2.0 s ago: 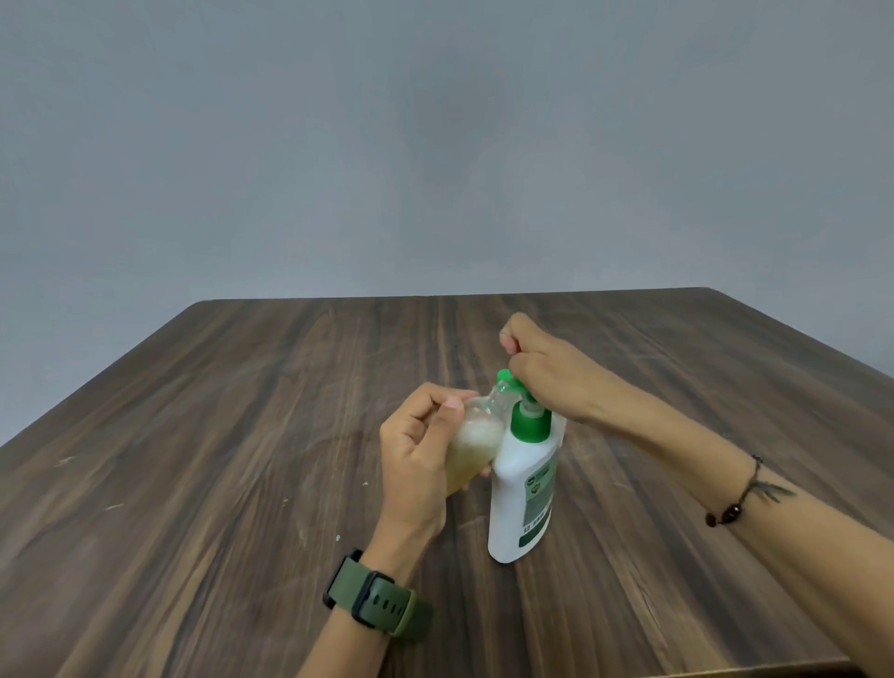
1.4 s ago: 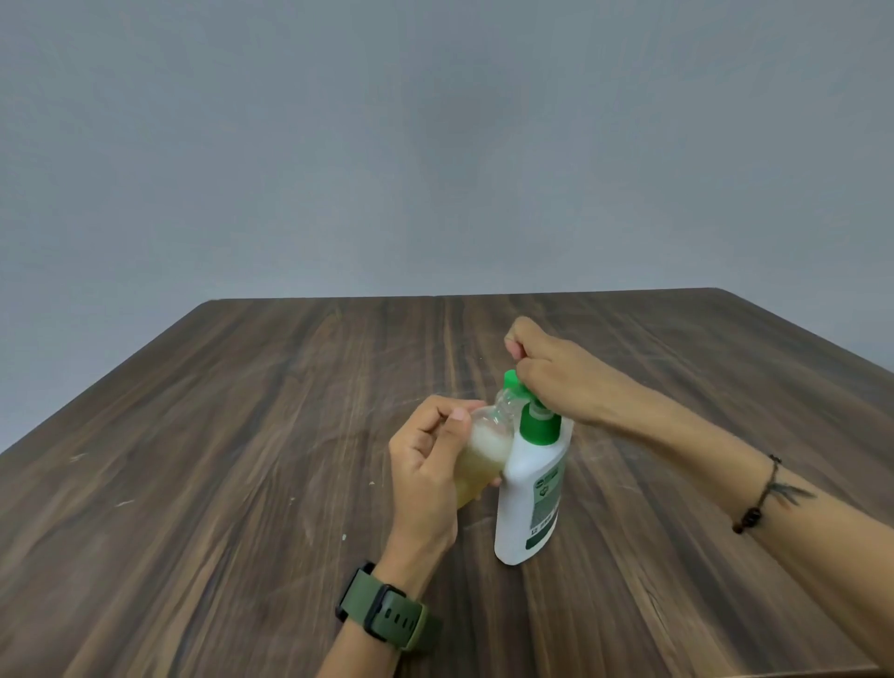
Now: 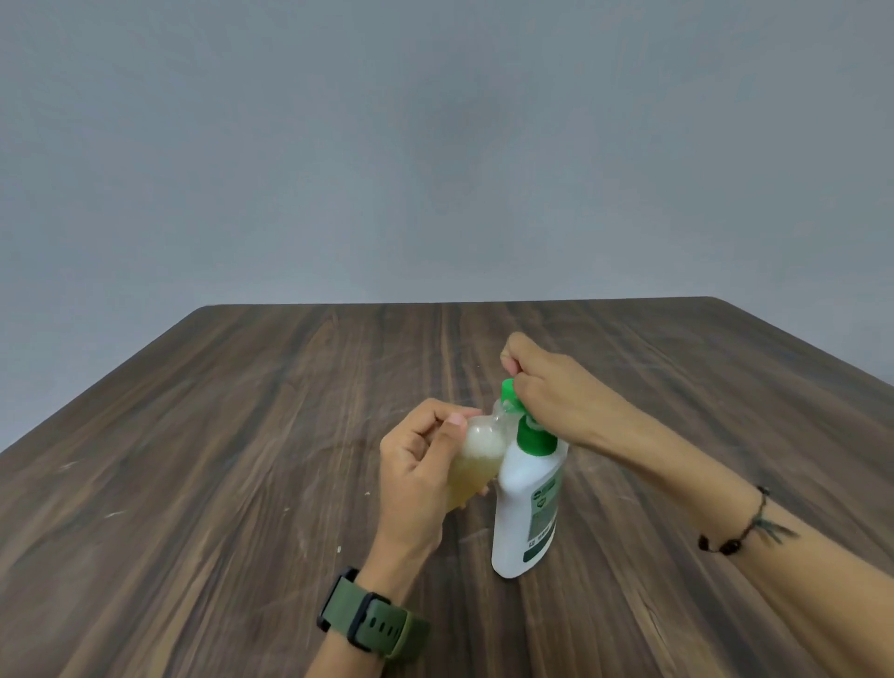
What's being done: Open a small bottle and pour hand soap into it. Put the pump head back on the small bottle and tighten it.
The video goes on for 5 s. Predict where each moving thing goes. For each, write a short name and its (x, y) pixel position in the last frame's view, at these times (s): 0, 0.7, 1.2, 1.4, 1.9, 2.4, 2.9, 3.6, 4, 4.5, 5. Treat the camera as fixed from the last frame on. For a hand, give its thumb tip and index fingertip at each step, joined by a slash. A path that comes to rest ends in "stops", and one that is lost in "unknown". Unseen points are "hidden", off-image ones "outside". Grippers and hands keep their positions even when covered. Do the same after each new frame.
small oval clear dispenser bottle: (476, 457) (480, 465) (477, 466) (478, 464) (481, 462) (454, 466) (299, 490) (311, 484) (323, 480) (331, 475) (339, 462)
white pump head with tube: hidden hidden hidden hidden hidden (490, 476) (496, 472) (347, 311) (391, 292) (369, 341) (356, 359)
left hand: (464, 417)/(485, 427) (466, 421)/(487, 429) (464, 422)/(487, 428) (462, 422)/(483, 428) (462, 423)/(485, 429) (443, 416)/(459, 422) (315, 472)/(317, 412) (341, 454)/(338, 417) (350, 453)/(346, 413) (373, 448)/(359, 412) (367, 427)/(364, 386)
right hand: (523, 372)/(515, 376) (522, 369)/(515, 380) (522, 370)/(516, 379) (522, 368)/(514, 377) (522, 364)/(516, 372) (522, 302)/(527, 311) (419, 465)/(411, 454) (335, 315)/(329, 305) (380, 288)/(372, 283) (352, 349)/(344, 338) (413, 326)/(350, 359)

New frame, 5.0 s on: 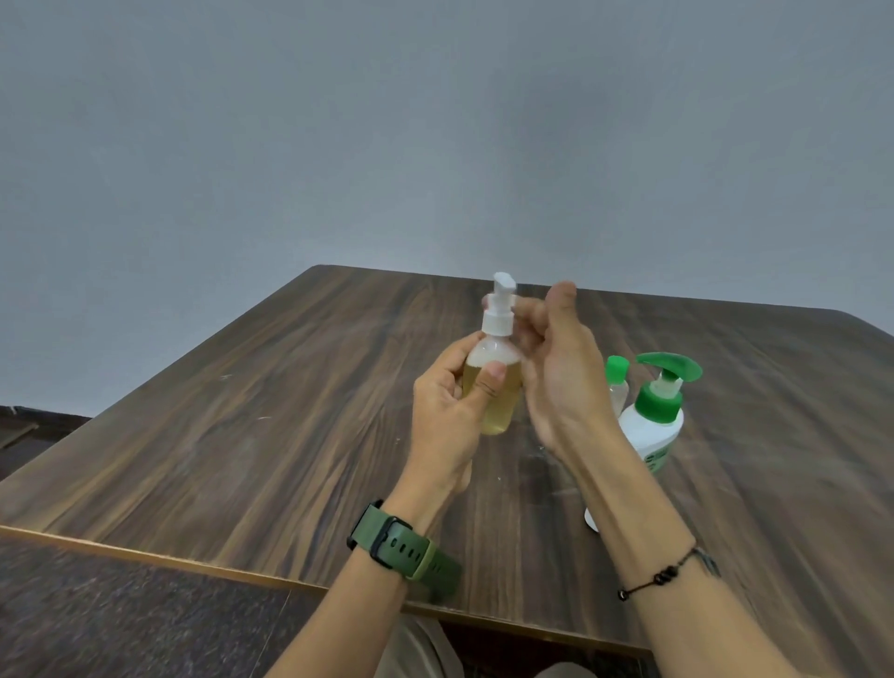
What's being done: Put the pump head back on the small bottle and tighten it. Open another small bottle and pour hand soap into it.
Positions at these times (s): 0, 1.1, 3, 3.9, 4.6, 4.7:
small oval clear dispenser bottle: (493, 384) (458, 381) stops
white pump head with tube: (500, 306) (456, 325) stops
small round clear bottle: (616, 397) (616, 397) (482, 412) (429, 444) (435, 434) (429, 422)
green screw cap: (616, 369) (616, 369) hidden (452, 368) (469, 357) (480, 357)
left hand: (510, 364)/(504, 331) (447, 378)/(463, 355) (498, 419)/(489, 391) (448, 438)/(508, 439) (438, 429)/(484, 428) (430, 413)/(475, 413)
right hand: (556, 283)/(497, 305) (456, 351)/(452, 332) (481, 351)/(493, 372) (465, 385)/(480, 357) (481, 364)/(445, 357) (488, 368)/(456, 358)

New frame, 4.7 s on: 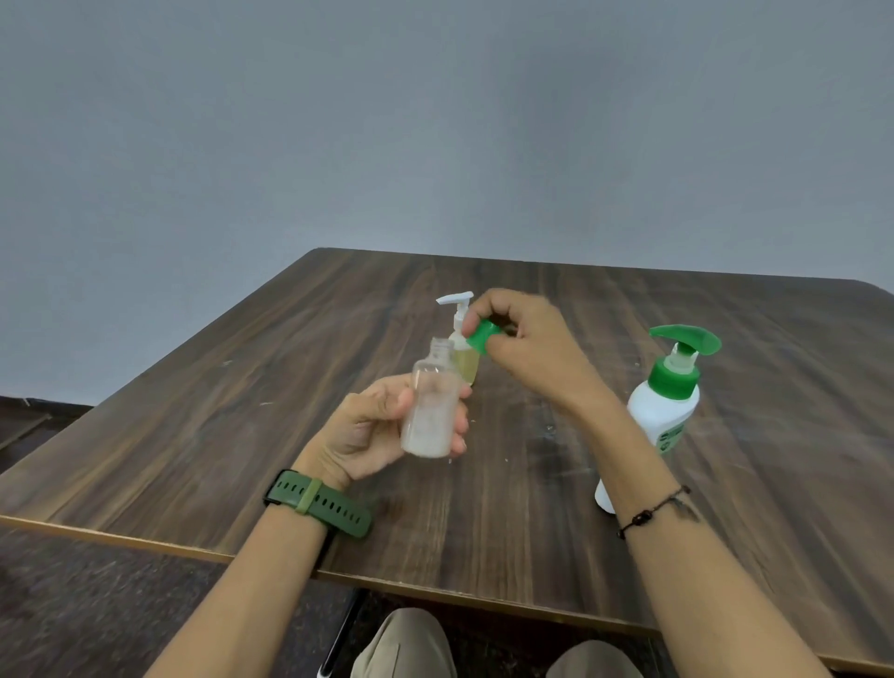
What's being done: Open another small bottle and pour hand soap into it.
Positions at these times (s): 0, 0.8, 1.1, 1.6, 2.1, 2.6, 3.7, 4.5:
small round clear bottle: (432, 404) (600, 394) (595, 388) (581, 373) (576, 379) (581, 378) (583, 385) (585, 390)
green screw cap: (483, 335) (477, 425) stops
left hand: (432, 394)/(479, 393) (628, 419)/(626, 362) (643, 406)/(620, 347) (631, 400)/(597, 347) (624, 406)/(589, 353) (621, 402)/(591, 353) (633, 404)/(596, 352) (635, 406)/(585, 367)
right hand: (492, 347)/(459, 337) (692, 290)/(680, 315) (680, 312)/(666, 336) (667, 324)/(670, 337) (660, 323)/(680, 343) (659, 321)/(704, 352) (651, 330)/(699, 337) (652, 328)/(692, 334)

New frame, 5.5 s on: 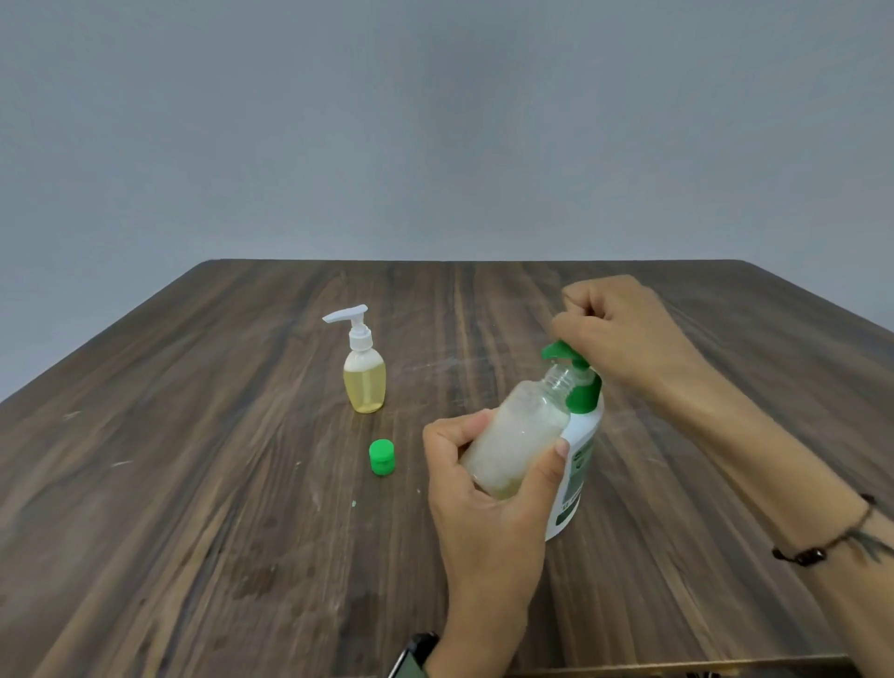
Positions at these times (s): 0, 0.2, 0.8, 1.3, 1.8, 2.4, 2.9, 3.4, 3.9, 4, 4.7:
small round clear bottle: (517, 436) (495, 416) (498, 418) (498, 411) (500, 408) (508, 411) (505, 422) (517, 414) (507, 404) (507, 405) (493, 402)
left hand: (580, 458)/(508, 421) (550, 427)/(485, 399) (558, 434)/(493, 390) (557, 432)/(489, 395) (558, 434)/(492, 392) (562, 438)/(502, 401) (560, 437)/(501, 400) (570, 435)/(511, 401) (553, 422)/(509, 394) (555, 418)/(510, 389) (552, 417)/(498, 376)

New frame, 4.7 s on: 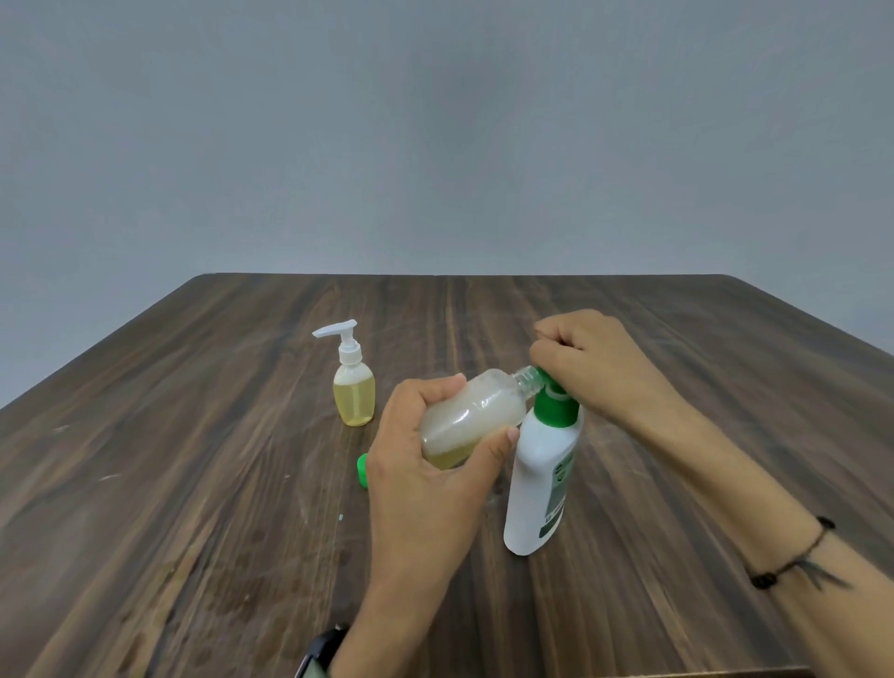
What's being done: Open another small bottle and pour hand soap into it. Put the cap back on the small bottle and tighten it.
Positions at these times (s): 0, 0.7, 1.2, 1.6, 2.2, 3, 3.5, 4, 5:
small round clear bottle: (474, 415) (472, 426) (481, 422) (478, 424) (480, 419) (264, 449) (285, 473) (297, 461) (293, 469)
green screw cap: (363, 470) (363, 470) (363, 470) (363, 470) (363, 470) (357, 475) (303, 384) (303, 411) (306, 407)
left hand: (531, 430)/(478, 390) (530, 438)/(475, 400) (535, 437)/(482, 400) (522, 436)/(477, 399) (528, 439)/(476, 398) (264, 445)/(276, 412) (304, 478)/(300, 430) (325, 453)/(314, 412) (298, 460)/(311, 424)
right hand: (536, 344)/(570, 358) (537, 340)/(570, 358) (536, 340)/(575, 355) (535, 339)/(572, 356) (540, 335)/(574, 346) (373, 437)/(366, 424) (326, 403)/(303, 367) (260, 395)/(353, 388) (317, 408)/(293, 395)

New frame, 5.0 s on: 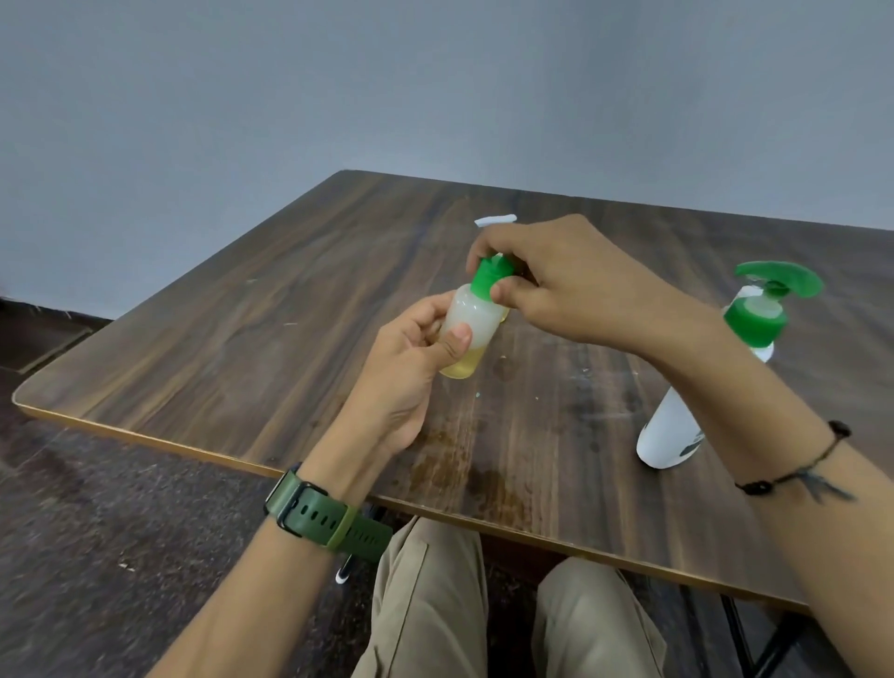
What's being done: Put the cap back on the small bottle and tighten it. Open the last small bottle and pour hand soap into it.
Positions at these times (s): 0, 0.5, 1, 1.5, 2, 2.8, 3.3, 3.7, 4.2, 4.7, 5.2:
small round clear bottle: (471, 331) (543, 307) (552, 297) stops
green screw cap: (492, 277) (520, 269) (542, 263) (560, 258) stops
slim clear bottle with red sticker: (742, 301) (742, 301) (742, 301) (717, 267) (696, 239) (492, 336) (492, 380) (474, 358) (670, 326) (674, 316) (663, 311)
small white cap: (751, 291) (751, 291) (751, 291) (746, 235) (740, 181) (607, 253) (513, 304) (519, 386) (532, 381) (551, 373) hidden
left hand: (471, 327)/(478, 300) (490, 333)/(491, 293) (503, 351)/(513, 314) (681, 311)/(695, 286) (680, 271)/(667, 233) (507, 328)/(504, 309) (495, 377)/(517, 365) (483, 356)/(495, 327) (699, 341)/(696, 289) (705, 321)/(721, 276) (714, 332)/(705, 272)
right hand: (495, 282)/(472, 268) (560, 257)/(553, 255) (571, 225)/(557, 219) (750, 260)/(765, 259) (698, 202)/(701, 187) (474, 269)/(510, 274) (526, 319)/(525, 309) (527, 383)/(511, 378) (883, 179)/(849, 212) (773, 250)/(764, 263) (763, 262)/(754, 285)

